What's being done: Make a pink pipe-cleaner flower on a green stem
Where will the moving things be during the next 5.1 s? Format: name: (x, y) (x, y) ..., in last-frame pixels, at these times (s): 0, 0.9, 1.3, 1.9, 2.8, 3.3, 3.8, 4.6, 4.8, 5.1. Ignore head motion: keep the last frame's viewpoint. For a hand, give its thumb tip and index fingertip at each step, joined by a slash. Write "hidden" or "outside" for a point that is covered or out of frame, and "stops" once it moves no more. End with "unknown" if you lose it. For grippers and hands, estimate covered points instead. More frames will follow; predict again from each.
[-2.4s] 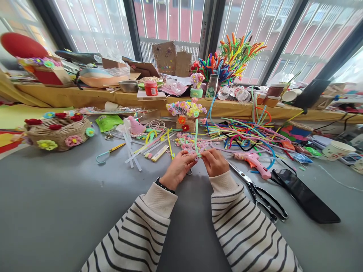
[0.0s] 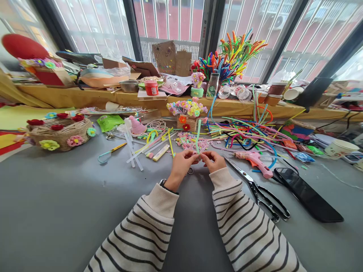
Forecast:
left hand: (202, 156)/(199, 157) (199, 156)/(198, 154) (199, 155)/(198, 155) (200, 156)/(196, 153) (202, 156)/(189, 152) (199, 157)/(191, 155) (200, 158)/(188, 155) (198, 155)/(191, 153) stops

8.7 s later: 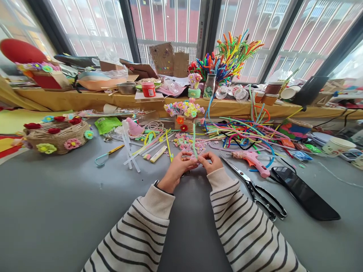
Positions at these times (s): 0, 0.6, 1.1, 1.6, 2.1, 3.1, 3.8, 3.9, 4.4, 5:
left hand: (198, 161)/(191, 156) (196, 157)/(189, 155) (195, 157)/(185, 154) (195, 156)/(185, 151) (195, 157)/(187, 150) (197, 155)/(186, 150) (200, 158)/(192, 154) (200, 158)/(195, 155) (198, 157)/(195, 157) (198, 157)/(193, 158)
right hand: (198, 157)/(201, 161) (197, 158)/(198, 160) (199, 159)/(197, 158) (199, 159)/(199, 162) (198, 160)/(196, 160) (201, 156)/(201, 158) (202, 154)/(205, 156) (203, 153)/(206, 156) (204, 153)/(206, 155) (202, 155)/(204, 153)

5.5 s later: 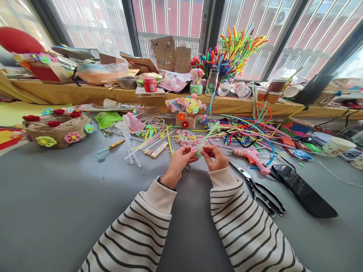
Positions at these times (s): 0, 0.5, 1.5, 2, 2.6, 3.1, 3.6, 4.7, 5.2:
left hand: (198, 151)/(195, 150) (197, 150)/(197, 151) (197, 152)/(194, 151) (197, 152)/(194, 151) (200, 152)/(198, 152) (197, 150)/(195, 148) (201, 154)/(196, 149) (193, 148)/(191, 143) (194, 148)/(197, 151)
right hand: (203, 151)/(203, 149) (203, 155)/(199, 156) (203, 152)/(201, 151) (202, 153)/(199, 154) (200, 152)/(204, 155) (204, 151)/(204, 154) (203, 155)/(201, 158) stops

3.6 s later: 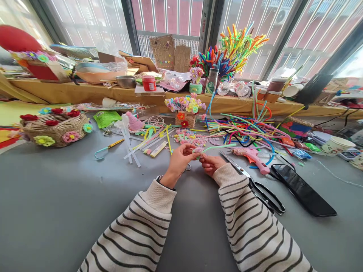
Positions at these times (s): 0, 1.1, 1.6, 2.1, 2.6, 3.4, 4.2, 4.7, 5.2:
pink pipe-cleaner flower with green stem: (201, 152) (196, 154) (197, 156) (195, 156) (194, 155) (193, 157) (194, 154) (198, 155) (196, 157)
left hand: (200, 153)/(195, 149) (192, 148)/(191, 143) (193, 148)/(196, 150) (197, 152)/(195, 151) (194, 149)/(190, 150) (195, 150)/(191, 153) (195, 149)/(193, 150) (197, 150)/(195, 150) (198, 152)/(193, 150)

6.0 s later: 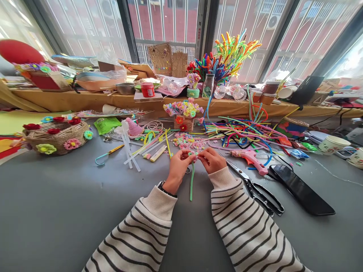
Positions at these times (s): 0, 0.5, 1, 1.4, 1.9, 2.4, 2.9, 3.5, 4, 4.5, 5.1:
pink pipe-cleaner flower with green stem: (193, 161) (196, 159) (196, 160) (197, 162) (196, 160) (198, 161) (197, 161) (196, 163) (177, 155) (180, 152) (184, 155)
small silver scissors: (187, 170) hidden hidden hidden hidden hidden hidden hidden (187, 170) (196, 169) (195, 158)
left hand: (196, 156)/(191, 153) (198, 156)/(197, 154) (197, 153)/(195, 154) (199, 155)/(196, 160) (197, 154)/(192, 160) (201, 158)/(196, 163) (197, 153)/(196, 155) (198, 153)/(199, 164) (173, 141)/(179, 148) (182, 145)/(184, 154) (188, 150)/(189, 155)
right hand: (199, 156)/(197, 156) (200, 157)/(205, 161) (201, 153)/(202, 159) (200, 154)/(201, 161) (202, 150)/(200, 161) (204, 153)/(203, 163) (202, 153)/(202, 162) (199, 154)/(198, 164) (183, 172)/(187, 172) (200, 176)/(202, 178) (194, 162)/(198, 167)

